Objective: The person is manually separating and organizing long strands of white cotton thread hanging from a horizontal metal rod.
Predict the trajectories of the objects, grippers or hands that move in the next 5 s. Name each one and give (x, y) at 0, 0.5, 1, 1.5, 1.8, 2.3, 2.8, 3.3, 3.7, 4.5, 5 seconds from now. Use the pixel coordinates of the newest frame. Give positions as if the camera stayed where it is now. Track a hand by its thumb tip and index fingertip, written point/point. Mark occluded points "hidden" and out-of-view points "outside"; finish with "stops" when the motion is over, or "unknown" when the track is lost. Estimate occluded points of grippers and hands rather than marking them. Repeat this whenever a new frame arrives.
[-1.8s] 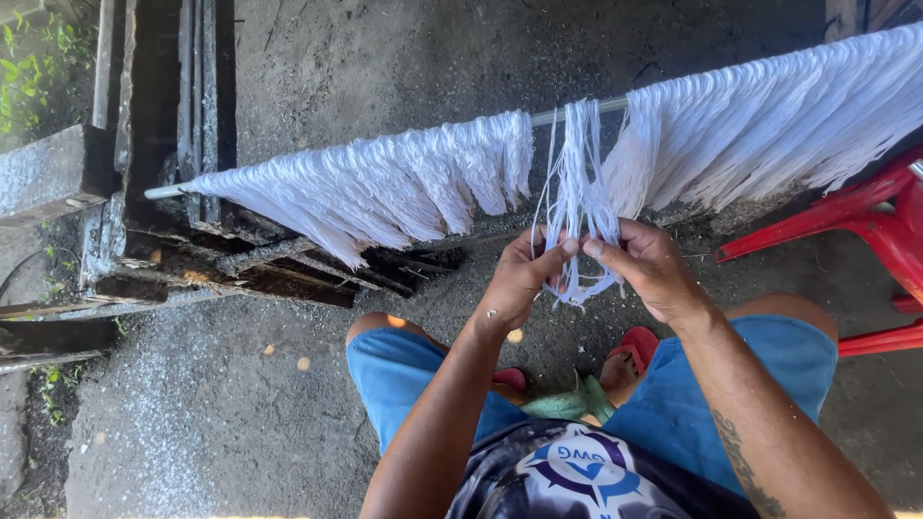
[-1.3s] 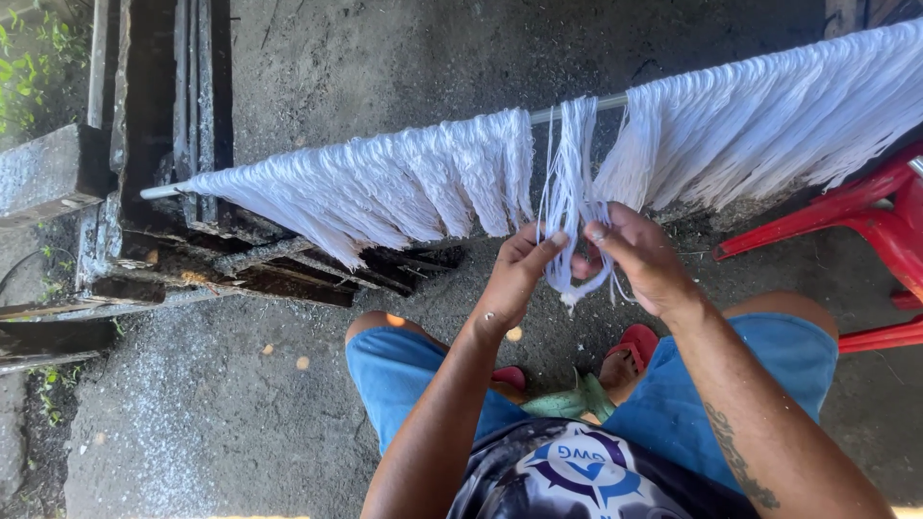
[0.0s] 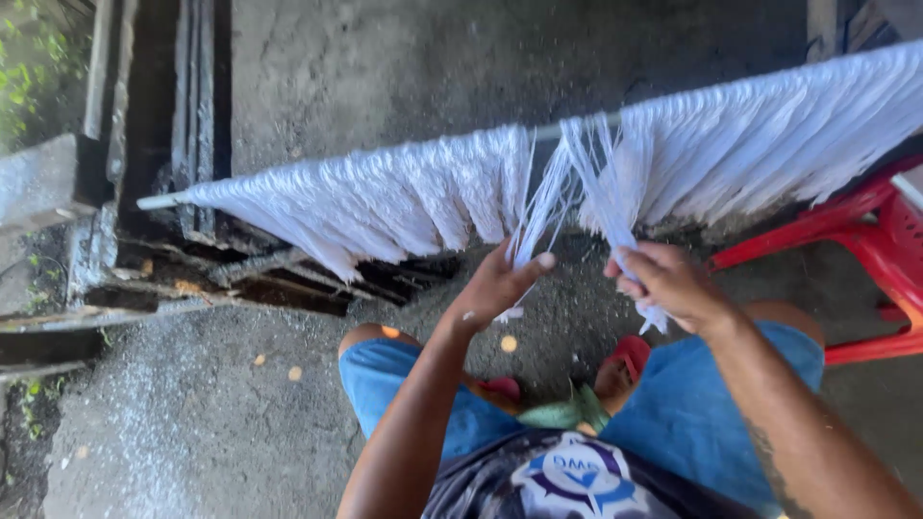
small bundle of white cotton threads: (584, 195) (579, 211) (576, 207) (541, 192) (565, 213) (573, 213) (571, 198) (573, 203) (564, 212) (563, 211) (588, 207)
left hand: (555, 256)/(549, 238) (599, 264)/(592, 267) (564, 252)/(578, 262) (519, 259)/(533, 269) (577, 262)/(573, 259) (590, 266)/(587, 292) (515, 249)/(528, 241) (521, 262)/(533, 261) (542, 273)/(551, 279) (540, 284)/(542, 281) (518, 282)/(523, 282)
right hand: (625, 251)/(616, 277) (587, 344)/(579, 334) (615, 248)/(611, 245) (684, 210)/(668, 223) (589, 316)/(580, 334) (587, 240)/(580, 233) (599, 236)/(595, 245) (595, 245)/(574, 239) (550, 263)/(549, 261) (554, 269)/(548, 263) (604, 260)/(595, 261)

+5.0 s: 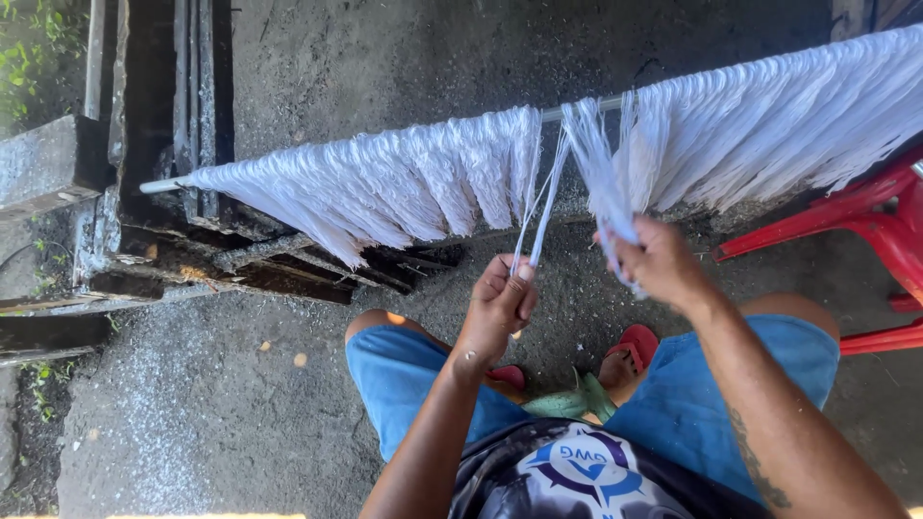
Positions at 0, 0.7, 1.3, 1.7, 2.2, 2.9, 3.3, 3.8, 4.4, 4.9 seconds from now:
small bundle of white cotton threads: hidden hidden hidden hidden hidden (578, 153) (588, 184) (598, 194) (597, 189) (583, 186)
left hand: (527, 266)/(532, 266) (546, 266)/(552, 269) (520, 263)/(541, 273) (580, 332)/(580, 340) (511, 176)/(513, 155) (541, 146)/(521, 104) (579, 195)/(574, 144) (554, 177)/(550, 156) (575, 200)/(571, 200) (584, 212)/(572, 201)
right hand: (615, 243)/(606, 244) (609, 245)/(595, 247) (615, 235)/(608, 237) (599, 249)/(580, 251) (613, 245)/(603, 235) (584, 134)/(567, 130) (575, 245)/(564, 242) (599, 294)/(583, 300) (610, 198)/(608, 196) (596, 218)/(598, 218)

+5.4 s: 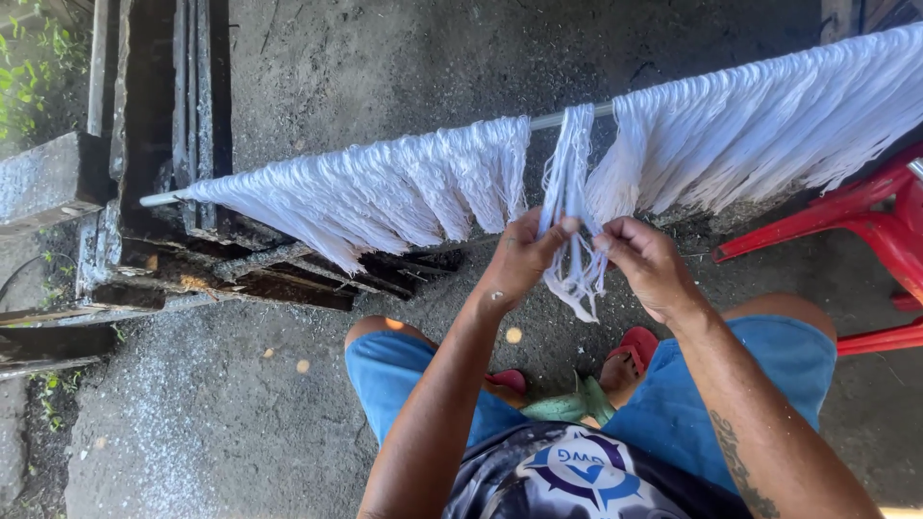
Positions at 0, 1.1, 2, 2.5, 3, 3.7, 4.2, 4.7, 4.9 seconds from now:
small bundle of white cotton threads: (571, 205) (553, 205) (563, 213) (564, 210) (555, 204) (544, 213) (583, 201) (552, 207) (570, 209)
left hand: (573, 221)/(572, 230) (562, 258)/(553, 258) (569, 272)/(567, 267) (567, 271)/(565, 273) (556, 265)/(547, 256) (550, 285)/(547, 297) (525, 252)/(526, 256) (524, 265)/(530, 261) (521, 268)/(525, 267)
right hand: (599, 238)/(599, 241) (569, 238)/(560, 239) (571, 279)/(572, 263) (583, 268)/(582, 254) (571, 270)/(577, 264) (599, 237)/(612, 241) (578, 225)/(572, 226) (565, 229)/(558, 234) (546, 239)/(538, 241)

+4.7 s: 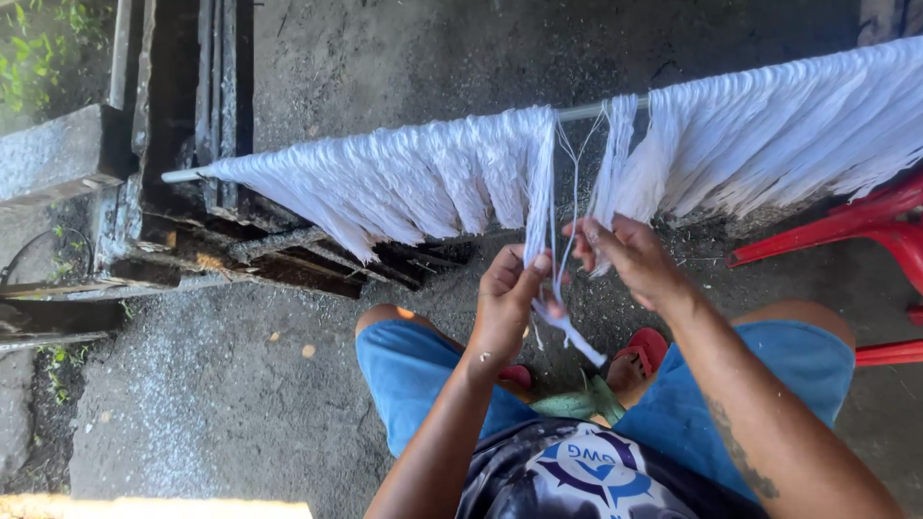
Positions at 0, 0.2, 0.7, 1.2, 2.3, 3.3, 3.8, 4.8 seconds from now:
small bundle of white cotton threads: (577, 202) (597, 205) (583, 200) (606, 207) (616, 185) (591, 194) (618, 199) (633, 199)
left hand: (547, 259)/(553, 256) (542, 262)/(546, 262) (551, 281)/(557, 275) (504, 245)/(510, 245) (561, 272)/(560, 274) (577, 289)/(575, 288) (506, 238)/(511, 240) (579, 237)/(574, 233)
right hand: (589, 225)/(580, 230) (570, 234)/(561, 235) (579, 224)/(574, 239) (605, 227)/(599, 235) (601, 244)/(600, 245) (563, 230)/(562, 234) (608, 223)/(607, 231) (620, 232)/(618, 226)

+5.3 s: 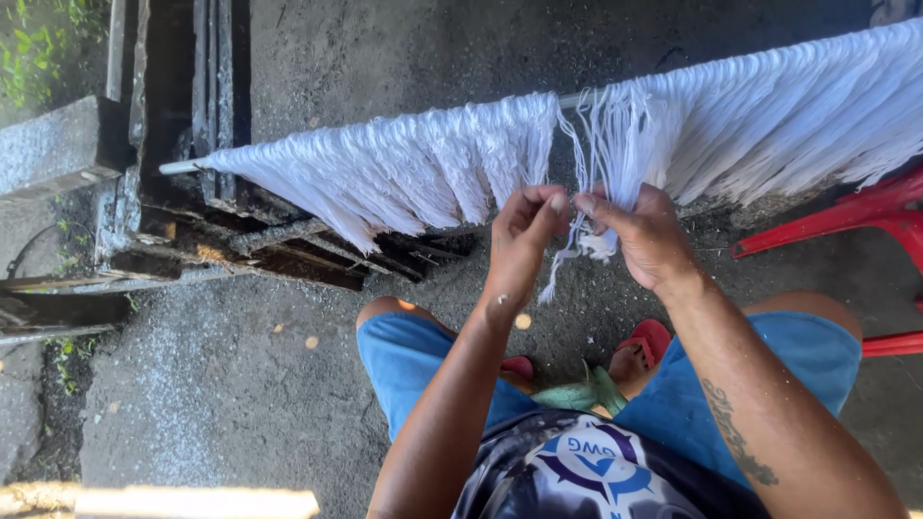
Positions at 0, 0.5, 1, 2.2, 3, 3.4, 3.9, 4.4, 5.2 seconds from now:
small bundle of white cotton threads: hidden hidden hidden (607, 148) (623, 176) (628, 205) (617, 193) (617, 185) (615, 182)
large bunch of draped white threads: (404, 164) (404, 164) (404, 164) (387, 172) (399, 166) stops
left hand: (566, 200)/(567, 198) (575, 183)/(578, 189) (563, 259)/(574, 260) (539, 128)/(526, 101) (587, 193)/(586, 143) (578, 191)/(581, 177) (610, 229)/(602, 246) (629, 219)/(622, 229) (614, 230)/(610, 231)
right hand: (579, 197)/(588, 206) (586, 201)/(598, 206) (614, 194)/(609, 206) (606, 112)/(604, 92) (601, 248)/(593, 254) (619, 282)/(594, 291) (633, 218)/(632, 219) (637, 241)/(640, 242) (637, 242)/(640, 236)

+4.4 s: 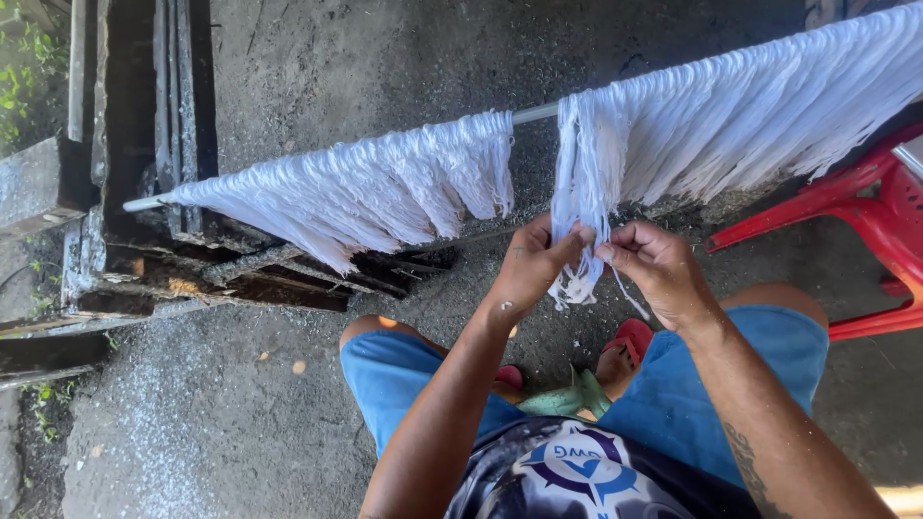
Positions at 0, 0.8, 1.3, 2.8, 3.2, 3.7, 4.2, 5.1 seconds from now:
small bundle of white cotton threads: (580, 195) (577, 192) (547, 209) (566, 204) (568, 204) (555, 201) stops
left hand: (592, 227)/(587, 237) (580, 239)/(578, 239) (557, 252)/(549, 262) (577, 274)/(570, 292) (575, 274)/(569, 284) (538, 269)/(534, 269) (587, 247)/(578, 252) (583, 260)/(569, 262)
right hand: (603, 247)/(607, 248) (603, 248)/(606, 242) (624, 225)/(612, 219) (573, 266)/(570, 262) (579, 270)/(573, 256) (636, 276)/(626, 288) (596, 292)/(586, 284) (580, 248)/(583, 247)

